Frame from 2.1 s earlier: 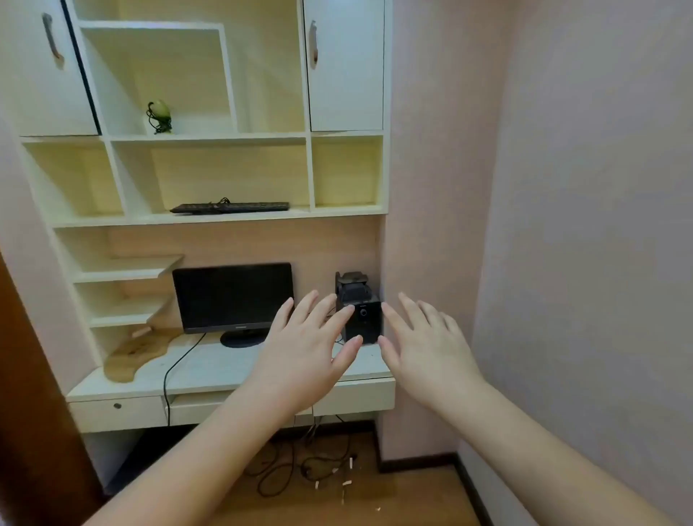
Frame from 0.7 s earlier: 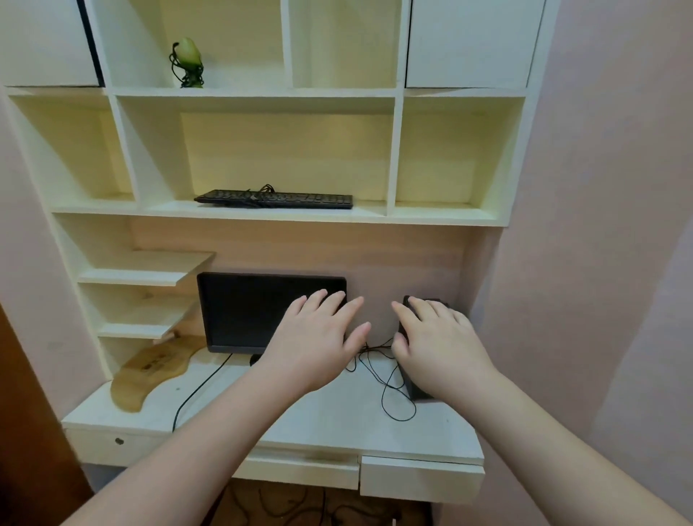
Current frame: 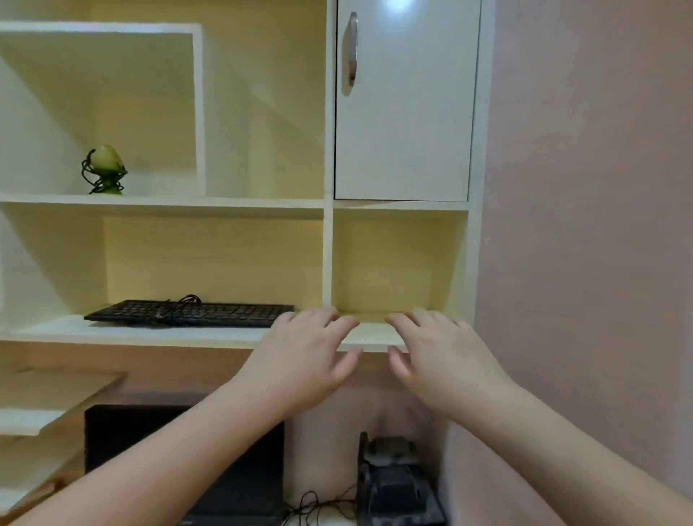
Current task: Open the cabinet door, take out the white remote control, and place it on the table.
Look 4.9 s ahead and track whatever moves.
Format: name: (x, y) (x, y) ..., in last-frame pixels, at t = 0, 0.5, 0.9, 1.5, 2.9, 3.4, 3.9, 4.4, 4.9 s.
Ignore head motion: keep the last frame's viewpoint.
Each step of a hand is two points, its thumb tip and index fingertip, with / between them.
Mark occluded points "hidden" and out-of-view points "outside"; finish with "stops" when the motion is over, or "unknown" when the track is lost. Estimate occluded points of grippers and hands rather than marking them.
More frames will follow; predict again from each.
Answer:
white cabinet door with metal handle: (406, 92) (406, 92) (406, 92) (402, 77) (398, 58) (411, 39) outside (543, 4) (532, 48)
left hand: (366, 342)/(363, 312) (359, 260)/(352, 246) (327, 197)/(329, 179) (331, 168)/(329, 132) (362, 140)/(360, 148) (388, 137)/(388, 115) (556, 135)/(521, 51) (541, 159)/(524, 134) (416, 209)/(413, 182)
right hand: (385, 341)/(384, 318) (395, 266)/(396, 260) (362, 175)/(363, 160) (353, 69)/(362, 27) (339, 81)/(373, 24) (360, 58)/outside (518, 27)/outside (586, 73)/(575, 30) (505, 114)/(508, 52)

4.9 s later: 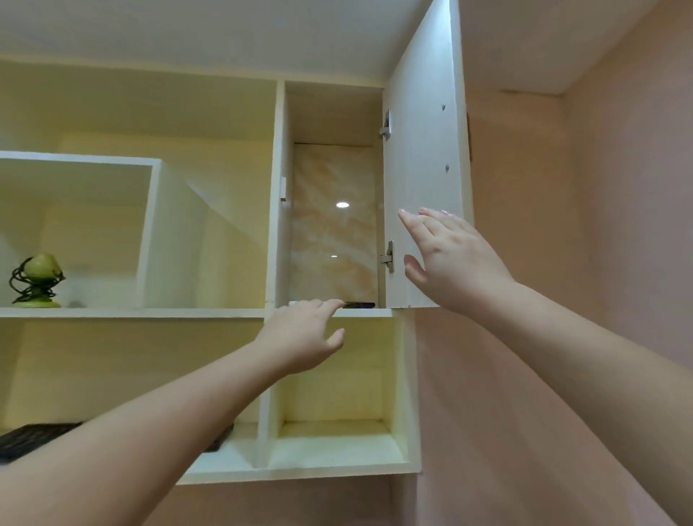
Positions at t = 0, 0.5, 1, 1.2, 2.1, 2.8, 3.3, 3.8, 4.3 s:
left hand: (344, 325)/(343, 297) (273, 323)/(278, 295) (277, 331)/(282, 300) (283, 327)/(286, 297) (296, 316)/(292, 293) (317, 305)/(306, 298) (303, 297)/(297, 294) (291, 308)/(285, 281) (283, 311)/(276, 275)
right hand: (407, 250)/(403, 204) (329, 279)/(323, 249) (316, 301)/(313, 285) (316, 300)/(308, 286) (324, 292)/(301, 281) (348, 294)/(322, 281) (347, 297)/(321, 287) (322, 294)/(308, 285) (336, 289)/(308, 287)

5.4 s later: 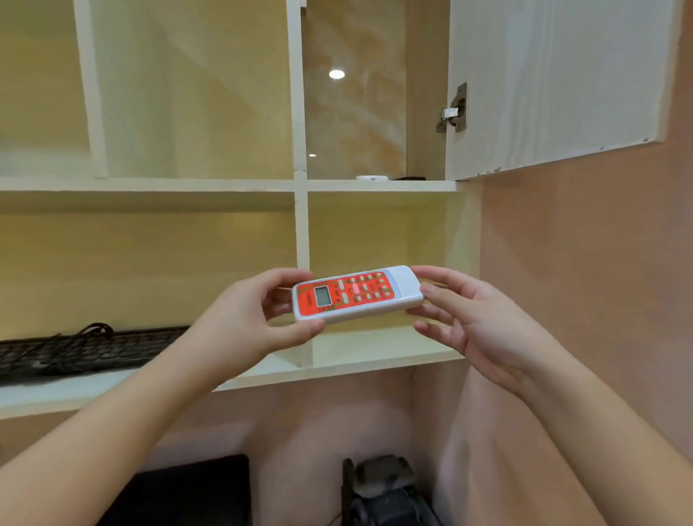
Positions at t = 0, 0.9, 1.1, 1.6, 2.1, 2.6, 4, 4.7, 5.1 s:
white remote with orange face: (357, 293) outside outside outside hidden hidden hidden hidden hidden
left hand: (321, 326)/(320, 281) outside/(612, 462) outside outside unknown
right hand: (419, 287)/(404, 273) outside outside unknown

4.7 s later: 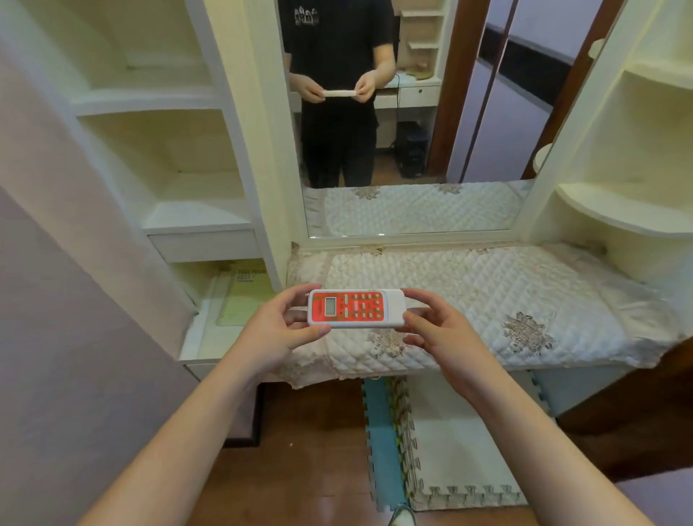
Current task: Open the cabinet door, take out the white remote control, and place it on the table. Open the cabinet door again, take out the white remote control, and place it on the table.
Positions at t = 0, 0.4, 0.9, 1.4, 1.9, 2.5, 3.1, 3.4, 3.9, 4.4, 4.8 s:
white remote with orange face: (356, 307) (380, 281) (351, 269) stops
left hand: (328, 328)/(321, 287) (359, 296)/(354, 263) (324, 267)/(328, 257) (326, 271)/(329, 265) (343, 268)/(333, 266) (334, 276)/(328, 266) (335, 279)/(328, 268) (332, 272)/(329, 263) (336, 270)/(327, 271) (315, 288)/(299, 286) (261, 344)/(234, 335)
right hand: (405, 314)/(400, 292) (421, 284)/(416, 267) (383, 265)/(378, 257) (383, 267)/(375, 261) (387, 264)/(382, 264) (381, 267)/(378, 267) (380, 267)/(377, 265) (391, 260)/(384, 260) (369, 260)/(368, 256) (335, 283)/(328, 272) (277, 336)/(268, 327)

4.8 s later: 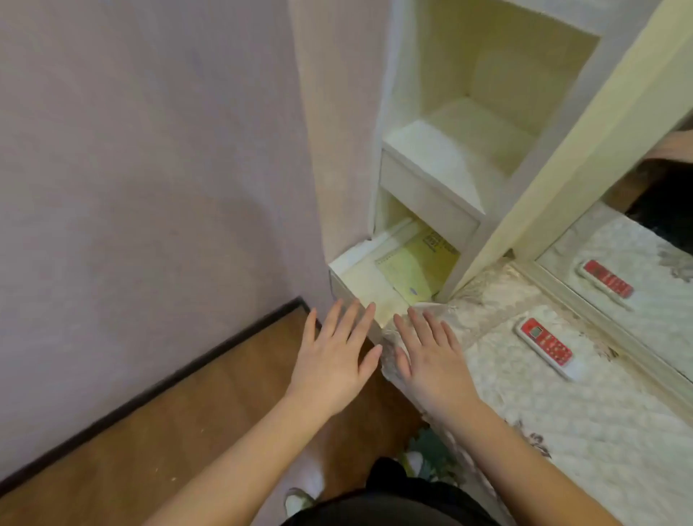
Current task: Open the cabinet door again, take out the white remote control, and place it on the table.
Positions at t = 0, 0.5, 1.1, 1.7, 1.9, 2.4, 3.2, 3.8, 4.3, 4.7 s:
left hand: (376, 344)/(366, 308) (108, 412)/(90, 370) outside outside unknown
right hand: (398, 347)/(401, 324) (166, 381)/(178, 341) outside outside unknown

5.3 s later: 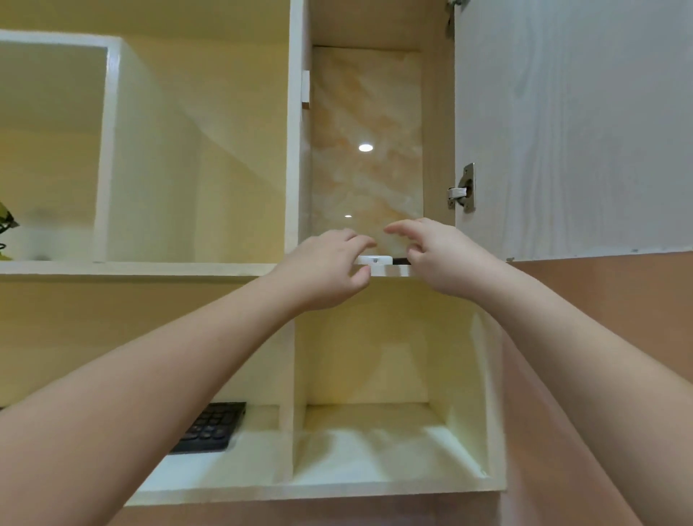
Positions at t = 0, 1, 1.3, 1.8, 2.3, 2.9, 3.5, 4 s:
white remote with orange face and logo: (375, 260) (364, 257) (367, 258) (367, 259) (363, 239) (355, 251) (302, 457) outside
left hand: (371, 263)/(374, 240) (358, 249)/(363, 254) (360, 244)/(356, 247) (370, 257)/(343, 261) (366, 256)/(355, 223) (338, 295)/(334, 237) outside/(249, 429) unknown
right hand: (413, 243)/(383, 225) (412, 234)/(379, 222) (399, 236)/(367, 232) (390, 253)/(366, 259) (389, 229)/(373, 238) (394, 219)/(389, 224) (389, 425)/(386, 417) unknown

